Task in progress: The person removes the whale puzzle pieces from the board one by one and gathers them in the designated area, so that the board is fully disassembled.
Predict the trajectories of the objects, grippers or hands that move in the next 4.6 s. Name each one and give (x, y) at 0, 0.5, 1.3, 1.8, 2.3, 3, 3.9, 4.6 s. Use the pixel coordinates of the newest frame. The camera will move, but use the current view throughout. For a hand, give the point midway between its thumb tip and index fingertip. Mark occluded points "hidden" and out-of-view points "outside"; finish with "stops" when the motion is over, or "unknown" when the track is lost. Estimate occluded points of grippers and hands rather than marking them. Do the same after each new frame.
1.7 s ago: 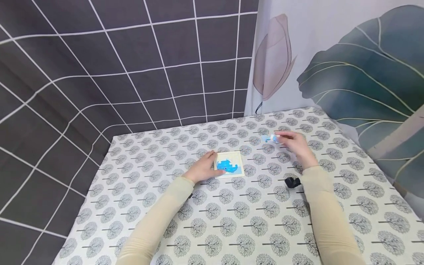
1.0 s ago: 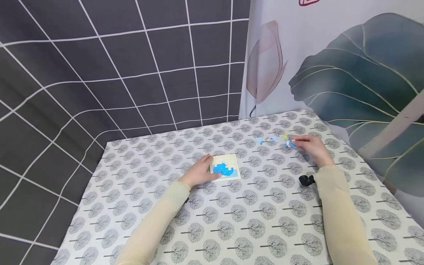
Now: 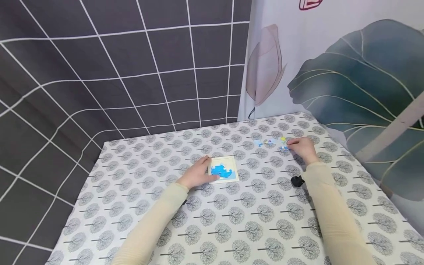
right hand: (292, 145) (292, 143) (282, 138) (256, 141) (237, 154) (227, 167) stops

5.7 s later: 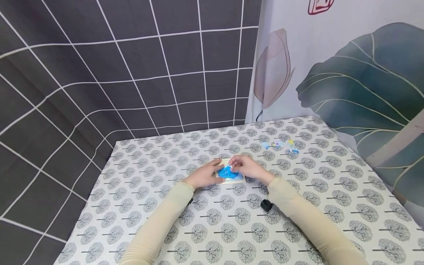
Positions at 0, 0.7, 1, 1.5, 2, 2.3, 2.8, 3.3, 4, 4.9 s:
solid bright blue puzzle piece: (228, 170) (229, 169) (230, 168) (240, 161) (259, 150) (271, 147) (280, 148) stops
right hand: (233, 169) (234, 168) (234, 167) (245, 158) (264, 147) (277, 144) (286, 145) (287, 148) (287, 149) (285, 150)

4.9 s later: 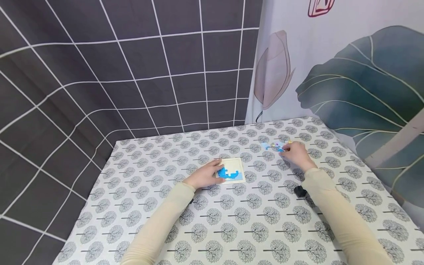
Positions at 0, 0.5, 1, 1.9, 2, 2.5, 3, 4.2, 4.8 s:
right hand: (285, 151) (279, 147) (257, 148) (230, 165) (229, 167) (225, 172) stops

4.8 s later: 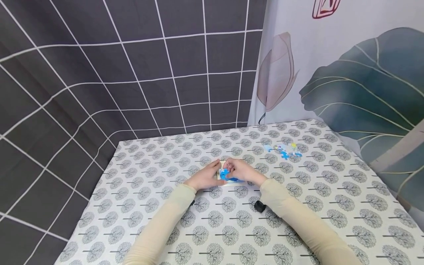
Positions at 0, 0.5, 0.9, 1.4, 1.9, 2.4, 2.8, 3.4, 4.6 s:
right hand: (227, 174) (228, 174) (227, 174) (227, 175) (228, 175) (227, 175) (227, 175) (227, 173) (231, 166)

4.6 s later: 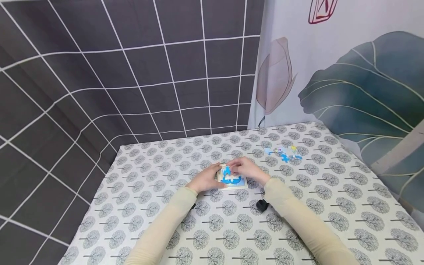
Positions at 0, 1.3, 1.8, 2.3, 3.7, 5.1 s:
blue whale-head edge puzzle piece: (227, 172) (250, 159) (260, 156) (266, 154) (271, 156) (270, 157)
right hand: (231, 168) (257, 156) (267, 153) (273, 153) (279, 156) (279, 157)

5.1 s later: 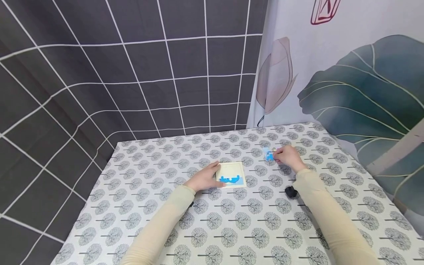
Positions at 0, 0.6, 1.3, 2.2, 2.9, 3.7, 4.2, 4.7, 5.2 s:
right hand: (278, 156) (277, 156) (277, 156) (274, 157) (257, 164) (248, 172) (244, 177) (242, 179) (241, 179)

